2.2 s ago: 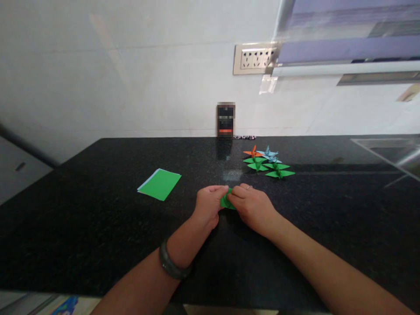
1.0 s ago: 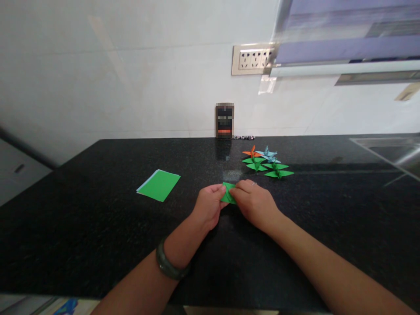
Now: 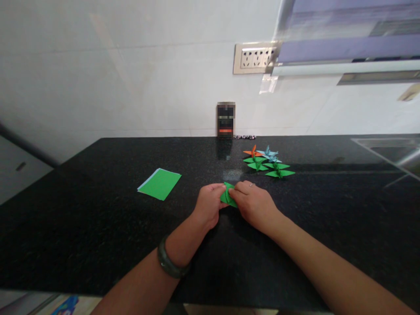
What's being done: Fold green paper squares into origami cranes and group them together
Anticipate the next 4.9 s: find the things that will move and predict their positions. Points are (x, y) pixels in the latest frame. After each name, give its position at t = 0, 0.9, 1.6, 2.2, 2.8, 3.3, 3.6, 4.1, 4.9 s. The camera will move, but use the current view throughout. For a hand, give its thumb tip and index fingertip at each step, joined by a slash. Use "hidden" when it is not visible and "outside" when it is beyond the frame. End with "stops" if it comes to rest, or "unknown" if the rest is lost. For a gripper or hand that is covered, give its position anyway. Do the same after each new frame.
partly folded green origami paper: (228, 195) (228, 197) (229, 194) (229, 192) (233, 193) (234, 192) (235, 188) (233, 184) (234, 191)
left hand: (230, 186)/(230, 189) (233, 184)/(231, 191) (231, 181)/(230, 189) (232, 182)/(232, 185) (231, 182)/(231, 188) (235, 185)/(233, 189) (227, 176)/(228, 187) (235, 184)/(236, 188) (232, 182)/(234, 184)
right hand: (234, 197)/(232, 198) (233, 198)/(230, 197) (234, 195)/(231, 195) (230, 192)/(236, 190) (230, 195)/(235, 200) (231, 196)/(236, 199) (236, 190)/(240, 193) (239, 190)/(234, 188) (242, 187)/(233, 181)

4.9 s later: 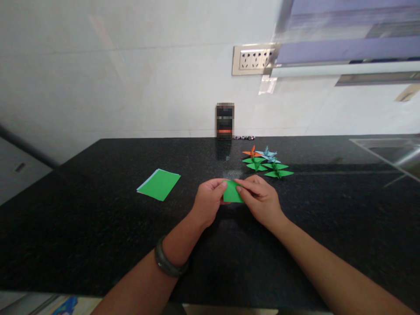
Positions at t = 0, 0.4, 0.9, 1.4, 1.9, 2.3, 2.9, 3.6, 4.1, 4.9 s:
partly folded green origami paper: (232, 192) (230, 196) (230, 199) (228, 200) (230, 197) (229, 196) (235, 190) (236, 191) (236, 191) (234, 186)
left hand: (230, 183)/(232, 184) (230, 183)/(232, 186) (231, 185)/(233, 188) (234, 187)/(231, 193) (231, 186)/(231, 189) (227, 183)/(229, 187) (233, 189)/(232, 189) (234, 185)/(235, 190) (241, 194)/(236, 189) (232, 182)/(232, 185)
right hand: (240, 187)/(231, 181) (240, 196)/(227, 194) (239, 199)/(227, 199) (237, 201)/(226, 201) (230, 194)/(236, 199) (234, 193)/(235, 200) (237, 189)/(240, 195) stops

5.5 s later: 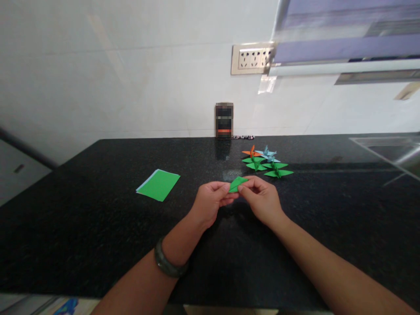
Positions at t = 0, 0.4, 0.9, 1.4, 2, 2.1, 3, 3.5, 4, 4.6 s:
partly folded green origami paper: (237, 185) (239, 183) (237, 183) (238, 183) (237, 183) (237, 183) (235, 191) (243, 190) (235, 180) (236, 192)
left hand: (232, 185)/(234, 187) (237, 186)/(236, 192) (236, 190)/(236, 194) (233, 186)/(236, 194) (234, 187)/(235, 193) (234, 187)/(234, 193) (236, 187)/(231, 195) (242, 195)/(241, 203) (237, 187)/(237, 192) (238, 191)/(233, 186)
right hand: (240, 187)/(241, 191) (241, 185)/(243, 189) (240, 185)/(242, 190) (240, 185)/(243, 189) (237, 187)/(244, 179) (237, 187)/(242, 176) (234, 192)/(238, 198) (242, 181)/(244, 190) (237, 186)/(239, 189) (236, 189)/(238, 188)

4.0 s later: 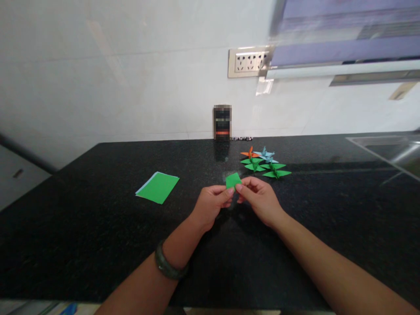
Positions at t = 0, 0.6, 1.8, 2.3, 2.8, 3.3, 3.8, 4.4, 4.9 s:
partly folded green origami paper: (233, 182) (235, 193) (233, 199) (232, 195) (231, 194) (227, 193) (233, 191) (235, 195) (236, 198)
left hand: (236, 189)/(236, 193) (236, 192)/(232, 188) (234, 190)/(234, 194) (234, 188)/(233, 193) (234, 186)/(233, 198) (223, 177)/(228, 188) (228, 181)/(231, 188) (235, 193)/(229, 189) (235, 188)/(233, 194)
right hand: (235, 188)/(238, 190) (234, 190)/(237, 190) (233, 192)/(235, 194) (235, 188)/(237, 194) (238, 186)/(232, 186) (233, 194)/(228, 196) (236, 187)/(239, 190) (235, 193)/(234, 188) (238, 191)/(237, 192)

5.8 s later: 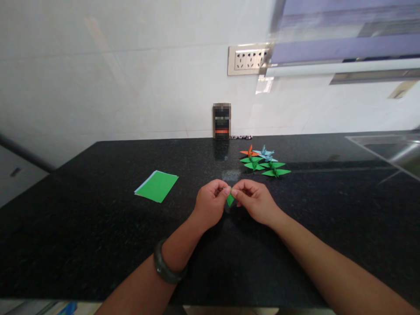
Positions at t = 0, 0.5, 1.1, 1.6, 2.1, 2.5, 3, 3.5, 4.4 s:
partly folded green origami paper: (230, 198) (235, 185) (229, 184) (228, 190) (232, 188) (231, 184) (233, 183) (232, 181) (234, 179)
left hand: (230, 188)/(229, 193) (230, 190)/(232, 189) (228, 183)/(224, 184) (226, 182)/(226, 187) (234, 192)/(236, 182) (232, 186)/(234, 182) (228, 184)/(234, 185) (229, 184)/(234, 183) (231, 182)/(237, 181)
right hand: (231, 191)/(233, 195) (233, 189)/(234, 177) (234, 187)/(237, 178) (229, 195)/(228, 193) (237, 185)/(237, 191) (237, 184)/(239, 193) (242, 181)/(242, 175) (242, 179)/(236, 174) (242, 181)/(239, 179)

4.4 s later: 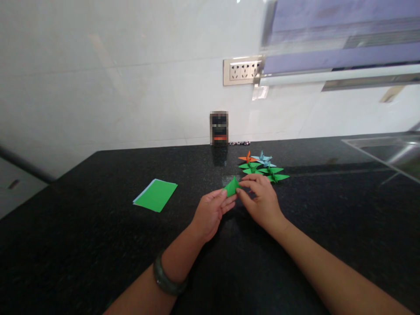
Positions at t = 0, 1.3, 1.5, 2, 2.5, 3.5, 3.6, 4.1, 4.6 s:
partly folded green origami paper: (232, 187) (228, 201) (224, 198) (233, 205) (236, 198) (236, 200) (236, 200) (230, 195) (231, 196)
left hand: (229, 190)/(235, 190) (228, 192)/(235, 192) (224, 189)/(231, 188) (232, 196)/(240, 198) (231, 192)/(236, 196) (237, 196)/(239, 203) (237, 197)/(237, 204) (229, 193)/(232, 199) (233, 195)/(236, 202)
right hand: (240, 189)/(237, 187) (231, 207)/(221, 202) (228, 212)/(221, 207) (232, 199)/(232, 193) (235, 194)/(235, 197) (234, 193)/(238, 200) (235, 191)/(237, 197) (236, 190)/(237, 195) (232, 195)/(237, 192)

